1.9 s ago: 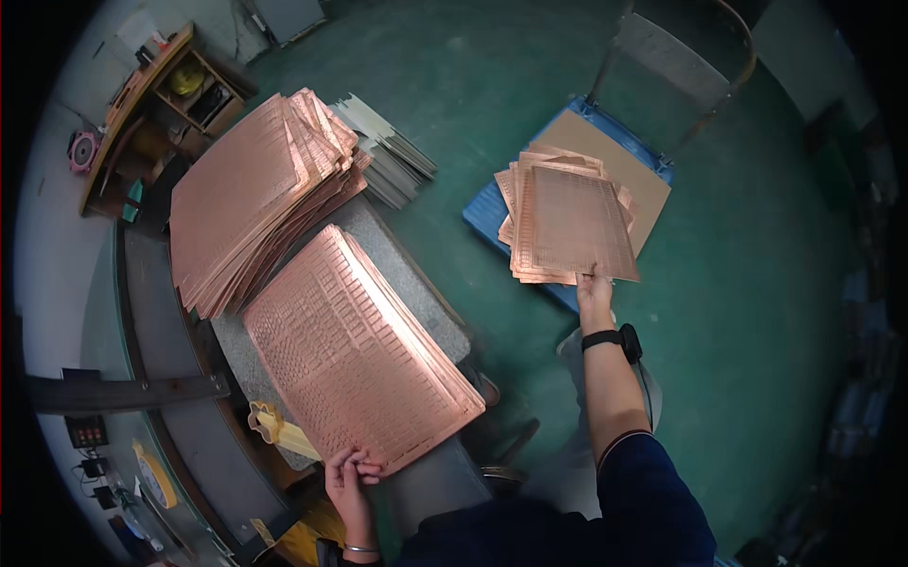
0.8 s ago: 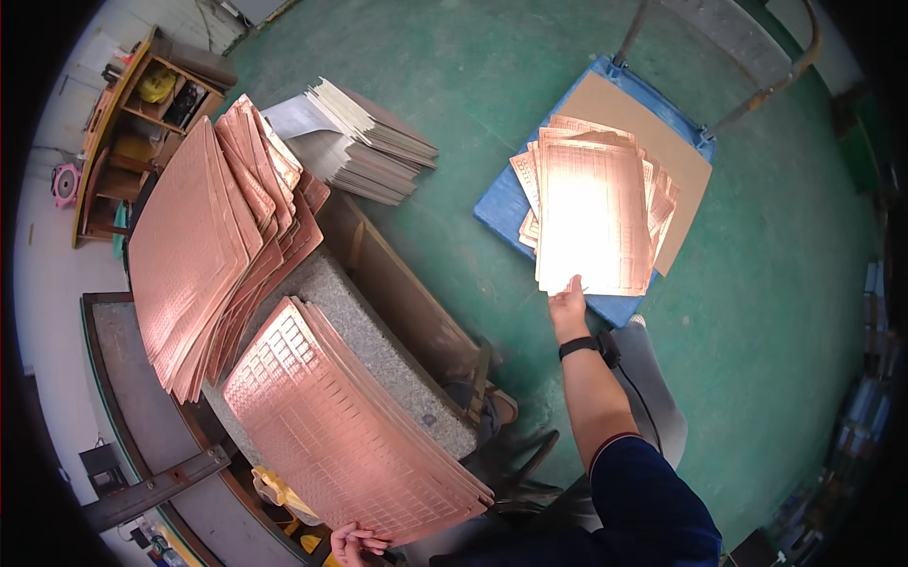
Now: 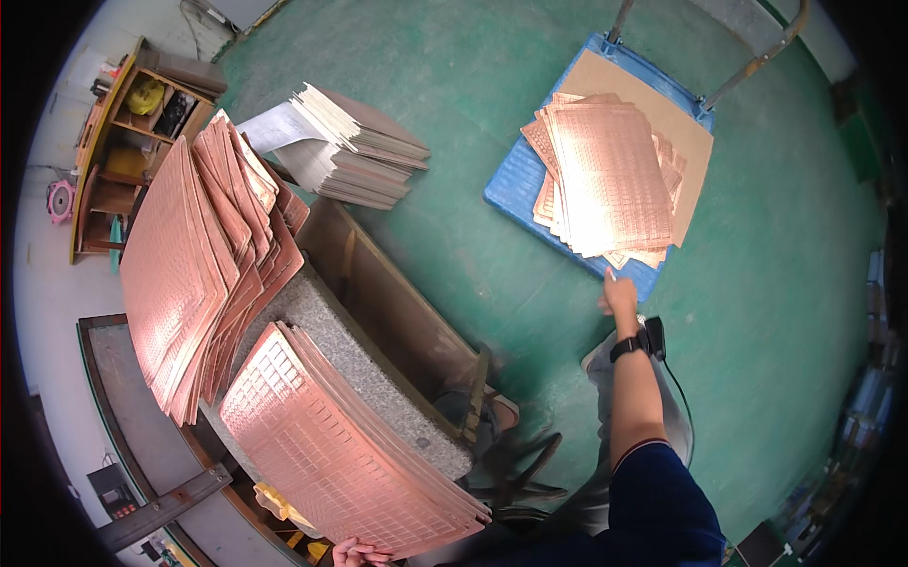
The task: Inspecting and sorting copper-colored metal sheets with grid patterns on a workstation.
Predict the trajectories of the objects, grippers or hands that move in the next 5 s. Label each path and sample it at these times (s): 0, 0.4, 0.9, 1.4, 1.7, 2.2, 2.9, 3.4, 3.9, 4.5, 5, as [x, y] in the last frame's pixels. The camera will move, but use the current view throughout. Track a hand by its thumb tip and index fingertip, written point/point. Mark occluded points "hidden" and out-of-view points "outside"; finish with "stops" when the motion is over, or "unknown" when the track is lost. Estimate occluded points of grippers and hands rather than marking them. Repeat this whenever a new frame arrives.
copper sheet with grid pattern: [335, 451] [335, 451] [335, 451] [334, 455] [334, 453] [331, 458] [362, 502] [356, 546] outside outside outside
white pen-style craft knife: hidden [550, 343] [479, 489] [456, 489] [451, 489] [463, 492] [528, 530] outside outside outside outside
left hand: [348, 553]/[352, 539] [356, 541]/[360, 534] [334, 540]/[332, 528] [344, 514]/[327, 496] [344, 512]/[328, 494] [344, 520]/[326, 501] [361, 552]/[371, 539] outside outside outside outside
right hand: [603, 269]/[608, 282] [535, 324]/[532, 319] [453, 476]/[441, 463] [438, 482]/[427, 476] [436, 483]/[425, 478] [444, 482]/[431, 475] [499, 516]/[498, 494] outside outside outside outside/[626, 551]

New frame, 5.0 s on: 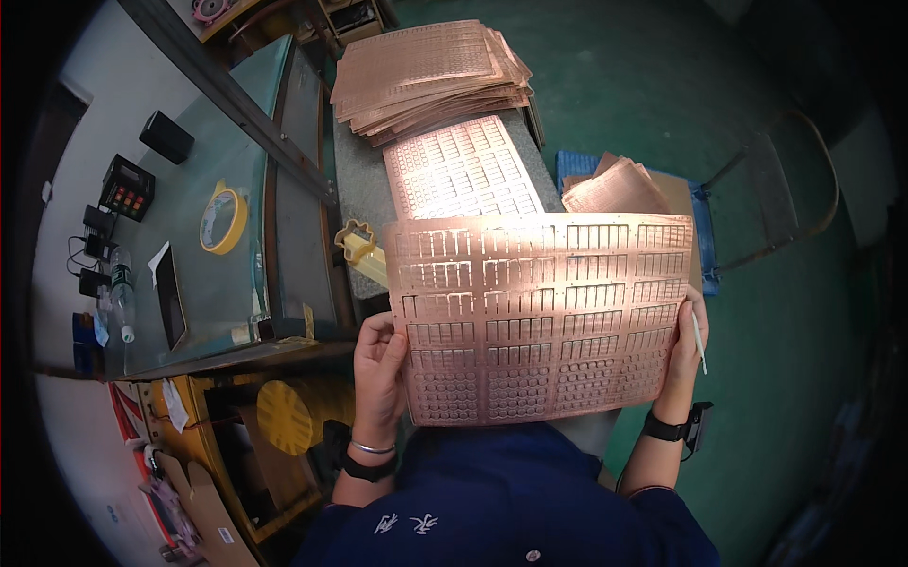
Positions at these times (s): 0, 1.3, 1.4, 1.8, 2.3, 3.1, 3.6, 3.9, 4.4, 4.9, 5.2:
copper sheet with grid pattern: [542, 315] [531, 281] [532, 279] [528, 277] [524, 281] [510, 282] [513, 277] [517, 258] [534, 260] [526, 280] [519, 285]
white pen-style craft knife: [697, 336] [695, 315] [693, 315] [694, 315] [691, 314] [686, 301] [686, 286] [683, 275] [718, 287] [540, 341] [524, 340]
left hand: [397, 335]/[400, 320] [382, 339]/[380, 324] [380, 340]/[375, 325] [381, 340]/[377, 326] [387, 344]/[383, 335] [369, 333]/[375, 315] [374, 336]/[378, 306] [400, 363]/[418, 316] [456, 371]/[456, 325] [453, 358]/[456, 325] [451, 356]/[454, 329]
right hand: [689, 300]/[675, 287] [684, 293]/[679, 272] [680, 292]/[678, 270] [676, 294]/[677, 278] [673, 291]/[677, 279] [671, 275]/[662, 254] [668, 256]/[660, 241] [664, 248]/[654, 235] [724, 271]/[726, 234] [504, 336]/[503, 332] [483, 335]/[489, 331]

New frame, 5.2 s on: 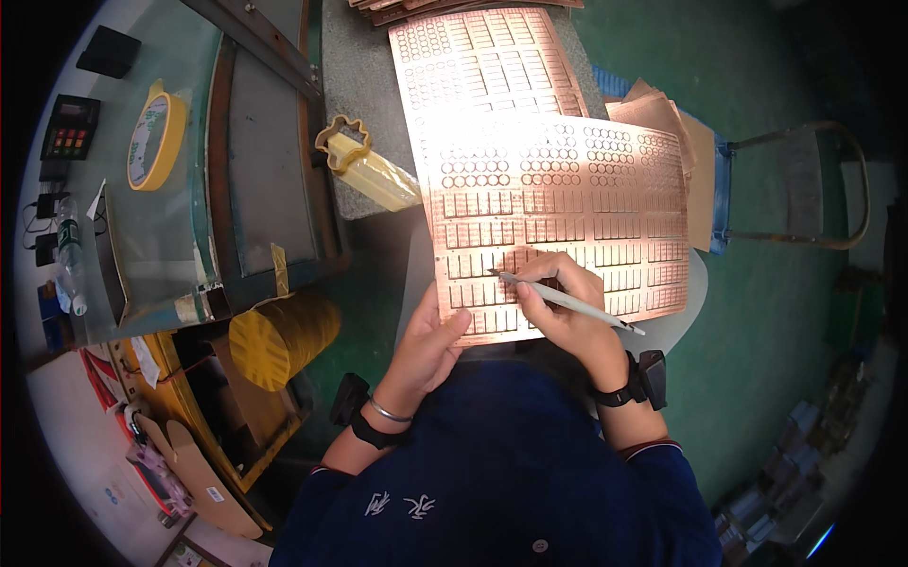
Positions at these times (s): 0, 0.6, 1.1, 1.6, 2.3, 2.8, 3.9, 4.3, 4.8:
copper sheet with grid pattern: [560, 224] [560, 221] [566, 222] [565, 223] [564, 223] [567, 223] [575, 219] [577, 220] [583, 220]
white pen-style craft knife: [567, 301] [564, 349] [564, 357] [567, 353] [569, 350] [560, 363] [568, 355] [560, 363] [561, 354]
left hand: [469, 308]/[470, 267] [470, 331]/[471, 286] [472, 337]/[475, 292] unknown
right hand: [516, 288]/[523, 282] [515, 317]/[528, 315] [517, 325]/[528, 318] [520, 324]/[534, 318] [515, 326]/[525, 318] [509, 330]/[526, 328] [514, 324]/[528, 320] [505, 329]/[525, 327] [514, 314]/[527, 309]

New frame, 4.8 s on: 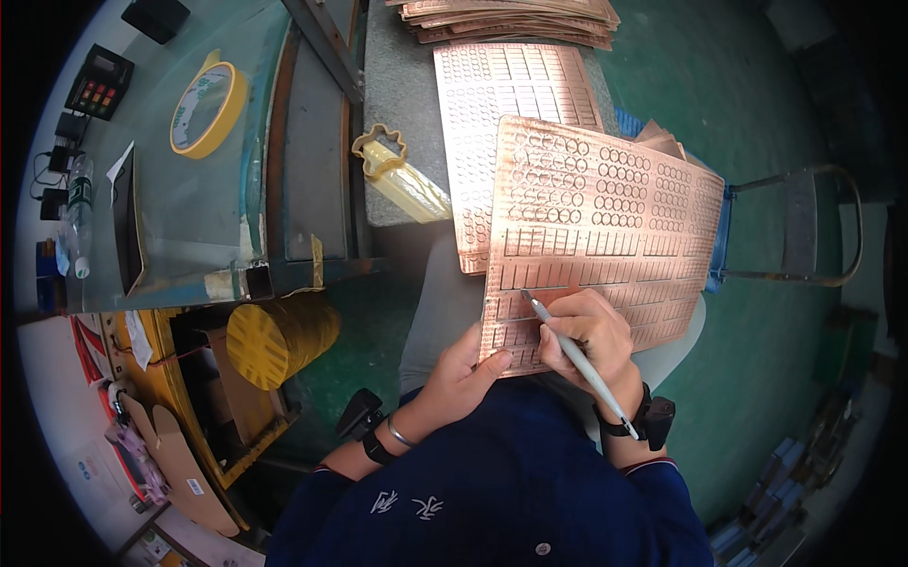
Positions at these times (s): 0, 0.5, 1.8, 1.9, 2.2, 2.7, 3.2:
white pen-style craft knife: [582, 363] [573, 379] [632, 349] [627, 353] [610, 373] [586, 372] [583, 362]
left hand: [507, 352]/[513, 315] [507, 356]/[513, 315] [493, 349]/[491, 308] [493, 349]/[490, 307] [496, 346]/[492, 304] [500, 348]/[500, 309] [500, 350]/[499, 309]
right hand: [539, 325]/[555, 320] [532, 344]/[546, 339] [604, 336]/[615, 323] [599, 339]/[610, 327] [578, 351]/[585, 340] [552, 349]/[565, 340] [552, 338]/[567, 328]

